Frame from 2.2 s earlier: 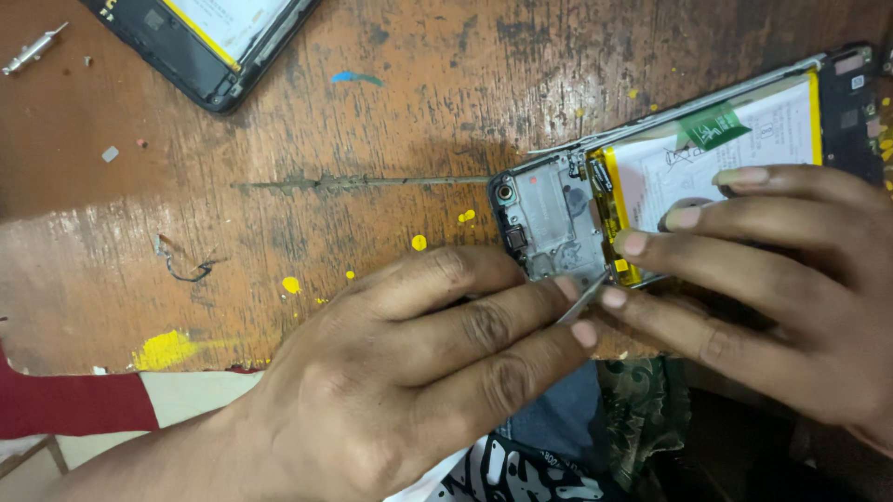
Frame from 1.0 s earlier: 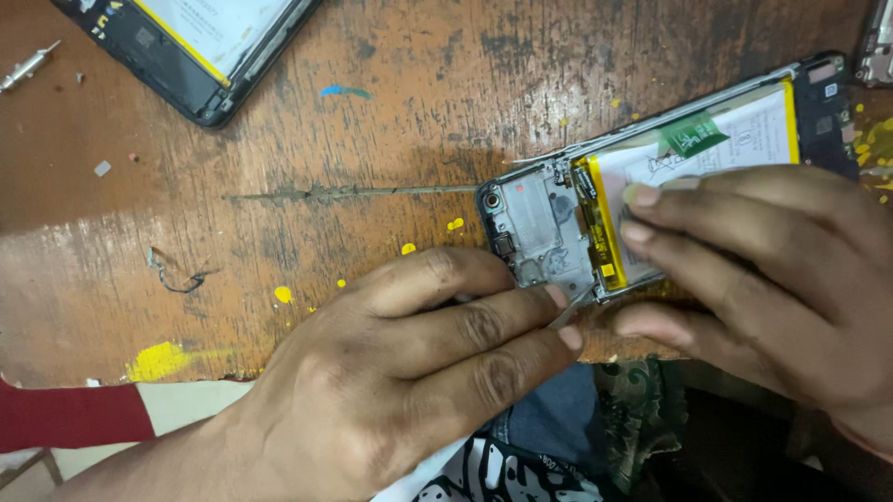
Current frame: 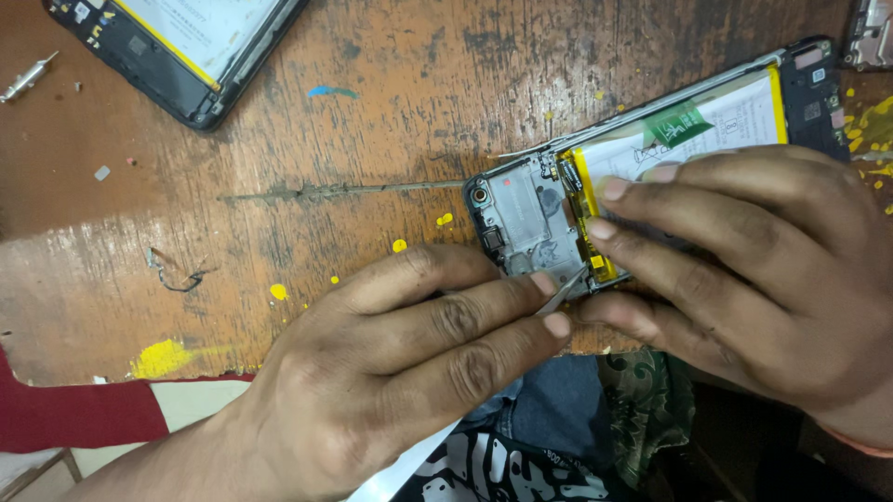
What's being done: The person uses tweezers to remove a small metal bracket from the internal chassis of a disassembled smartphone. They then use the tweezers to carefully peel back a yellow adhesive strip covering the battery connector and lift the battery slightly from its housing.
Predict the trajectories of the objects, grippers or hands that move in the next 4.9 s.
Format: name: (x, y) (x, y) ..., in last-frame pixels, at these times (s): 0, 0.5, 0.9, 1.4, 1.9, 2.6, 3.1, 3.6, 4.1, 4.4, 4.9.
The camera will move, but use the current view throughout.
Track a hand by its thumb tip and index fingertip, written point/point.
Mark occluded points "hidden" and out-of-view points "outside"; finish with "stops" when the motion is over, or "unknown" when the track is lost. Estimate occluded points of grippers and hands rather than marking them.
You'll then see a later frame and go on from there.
left hand: (529, 381)/(557, 309) (526, 377)/(559, 309) (527, 375)/(566, 310) (533, 375)/(569, 317) (535, 377)/(572, 319) (541, 371)/(565, 322) (534, 375)/(559, 320) (527, 381)/(561, 324) (536, 381)/(561, 329) (533, 379)/(558, 327) (526, 383)/(554, 324)
right hand: (613, 340)/(601, 242) (610, 336)/(603, 238) (608, 334)/(604, 232) (617, 334)/(599, 238) (618, 332)/(599, 240) (611, 333)/(596, 247) (615, 335)/(598, 259) (625, 323)/(617, 285) (622, 330)/(615, 284) (626, 333)/(621, 288) (658, 346)/(594, 294)

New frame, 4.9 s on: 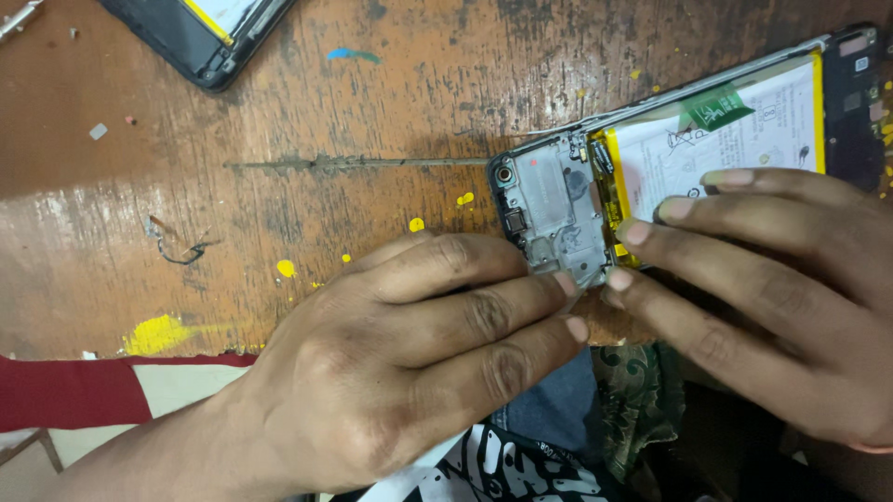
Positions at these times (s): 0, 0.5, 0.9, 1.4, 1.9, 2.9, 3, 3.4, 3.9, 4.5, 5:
silver metal tweezers: (488, 399) (482, 401) (474, 404) (470, 406) (464, 405) (460, 415) (462, 416) (471, 409) (470, 406) (473, 405) (473, 398)
left hand: (548, 378)/(580, 316) (531, 371)/(577, 306) (524, 371)/(571, 308) (522, 372)/(567, 309) (518, 365)/(557, 299) (499, 391)/(551, 311) (502, 387)/(553, 314) (501, 390)/(553, 307) (511, 380)/(560, 306) (507, 384)/(556, 304) (505, 377)/(553, 296)
right hand: (672, 341)/(610, 286) (648, 340)/(614, 293) (625, 328)/(609, 285) (617, 319)/(612, 274) (617, 324)/(617, 278) (628, 327)/(634, 290) (628, 322)/(637, 285) (636, 332)/(628, 293) (643, 340)/(617, 293) (644, 341)/(621, 293) (642, 326)/(617, 287)

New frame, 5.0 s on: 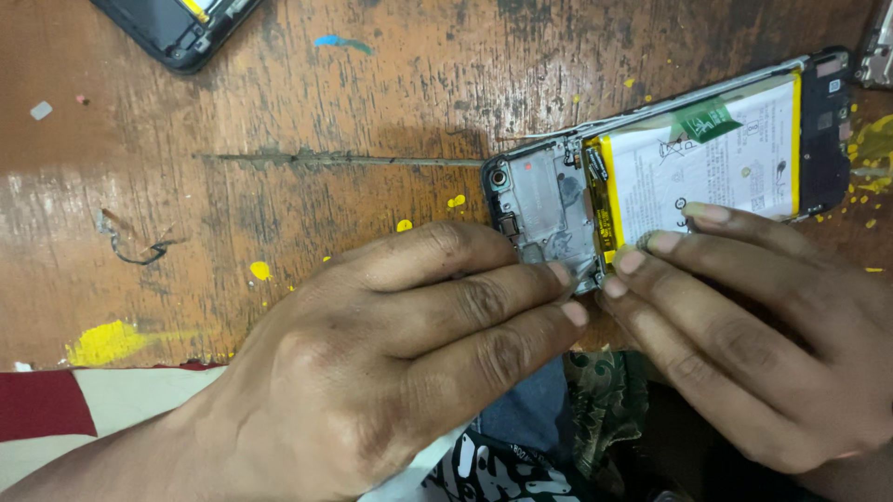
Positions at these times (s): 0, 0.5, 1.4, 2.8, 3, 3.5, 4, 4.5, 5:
silver metal tweezers: (483, 402) (482, 403) (477, 412) (479, 406) (478, 409) (478, 422) (482, 419) stops
left hand: (515, 380)/(567, 300) (518, 374)/(568, 300) (514, 397)/(570, 315) (520, 385)/(570, 312) (522, 384)/(570, 313) (511, 406)/(570, 330) (527, 395)/(581, 320) (538, 389)/(589, 321) (529, 398)/(588, 317)
right hand: (633, 329)/(613, 291) (627, 320)/(619, 294) (631, 345)/(614, 302) (628, 344)/(610, 298) (630, 342)/(611, 299) (610, 320)/(627, 282) (610, 308)/(639, 267) (613, 308)/(637, 267) (606, 304)/(636, 263)

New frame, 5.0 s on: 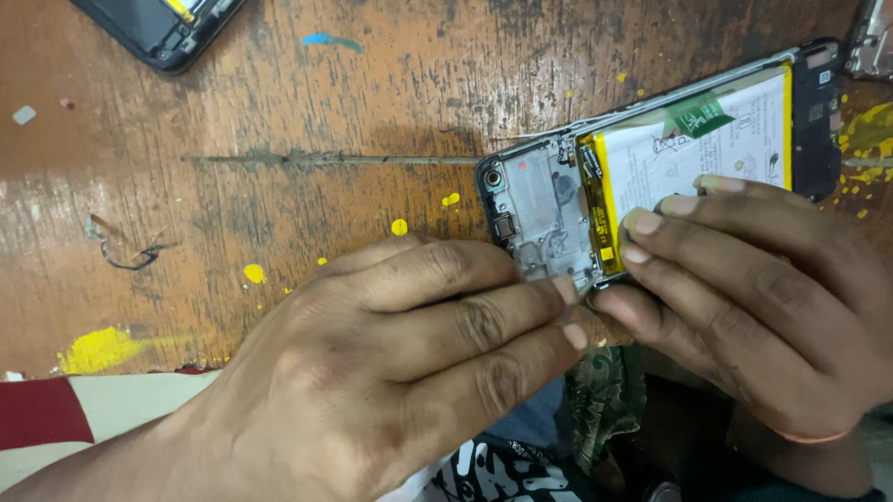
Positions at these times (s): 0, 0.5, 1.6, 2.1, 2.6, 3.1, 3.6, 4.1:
left hand: (523, 397)/(580, 313) (524, 399)/(580, 313) (510, 391)/(578, 312) (513, 404)/(576, 314) (515, 405)/(573, 318) (516, 396)/(569, 314) (510, 400)/(567, 313) (506, 426)/(559, 326)
right hand: (598, 301)/(628, 260) (605, 301)/(629, 261) (607, 299)/(630, 260) (604, 304)/(628, 264) (610, 302)/(629, 263) (606, 318)/(614, 278) stops

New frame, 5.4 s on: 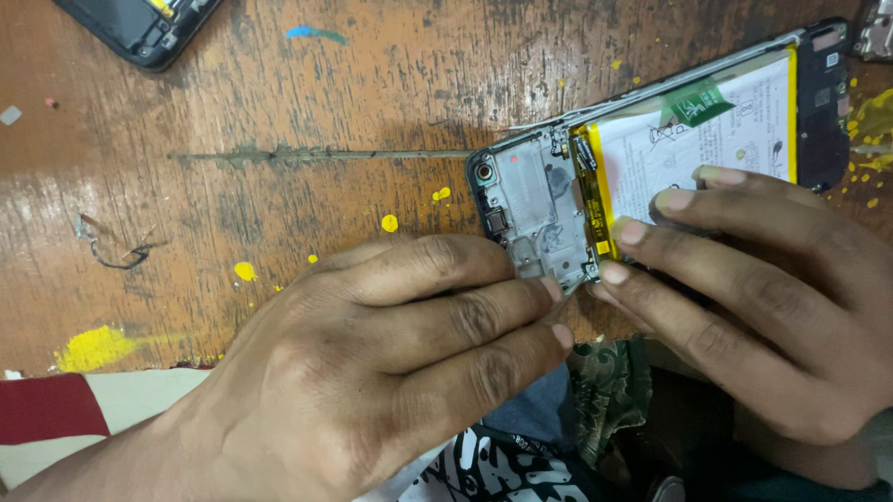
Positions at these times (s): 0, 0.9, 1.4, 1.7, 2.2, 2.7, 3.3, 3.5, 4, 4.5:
silver metal tweezers: (472, 411) (479, 426) (478, 426) (478, 432) (477, 424) (476, 427) (474, 427) (474, 421) (470, 419) (472, 436)
left hand: (509, 417)/(557, 325) (527, 415)/(563, 346) (530, 423)/(563, 350) (527, 414)/(562, 354) (539, 410)/(563, 349) (527, 421)/(564, 346) (516, 414)/(556, 344) (527, 397)/(563, 329) (521, 398)/(560, 330) (525, 413)/(565, 352)
right hand: (611, 323)/(606, 275) (610, 328)/(605, 275) (609, 326)/(611, 278) (608, 325)/(609, 275) (614, 327)/(605, 276) (609, 324)/(612, 283) (623, 322)/(624, 284) (621, 320)/(623, 282) (615, 315)/(622, 282) (604, 314)/(615, 276)

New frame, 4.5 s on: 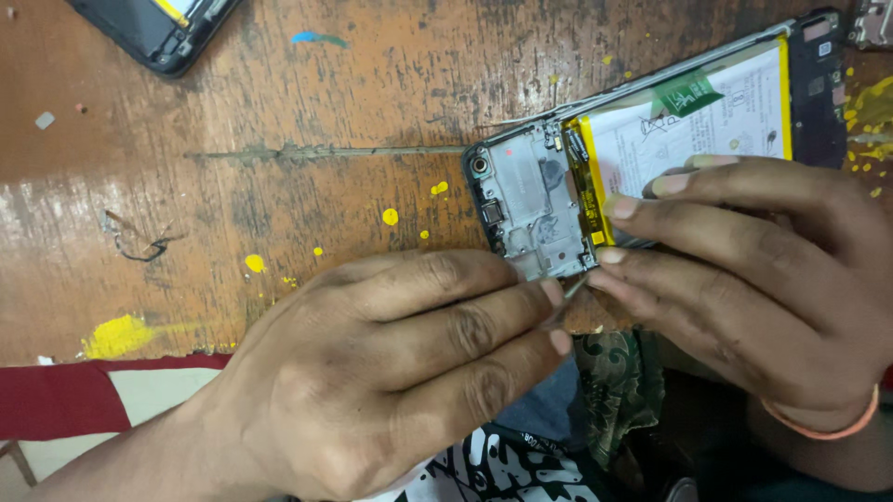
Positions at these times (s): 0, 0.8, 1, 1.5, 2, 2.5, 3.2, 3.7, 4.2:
silver metal tweezers: (470, 414) (471, 421) (452, 443) (385, 251) (360, 241) stops
opened smartphone with yellow-edged battery and green tab: (659, 144) (659, 144) (659, 144) (646, 180) (651, 191) (646, 191) (698, 190) (704, 209) (703, 222)
left hand: (522, 391)/(560, 330) (519, 387)/(562, 333) (522, 394)/(565, 332) (353, 247)/(397, 161) (545, 358)/(572, 296) (552, 349)/(567, 290) (578, 319)/(605, 299) (575, 322)/(631, 305) (588, 320)/(639, 298)
right hand: (606, 300)/(616, 261) (600, 290)/(613, 249) (595, 288)/(616, 247) (581, 271)/(619, 264) (593, 277)/(616, 260) (595, 290)/(616, 264) (646, 292)/(668, 257) (677, 278)/(670, 251) (682, 287)/(677, 259)

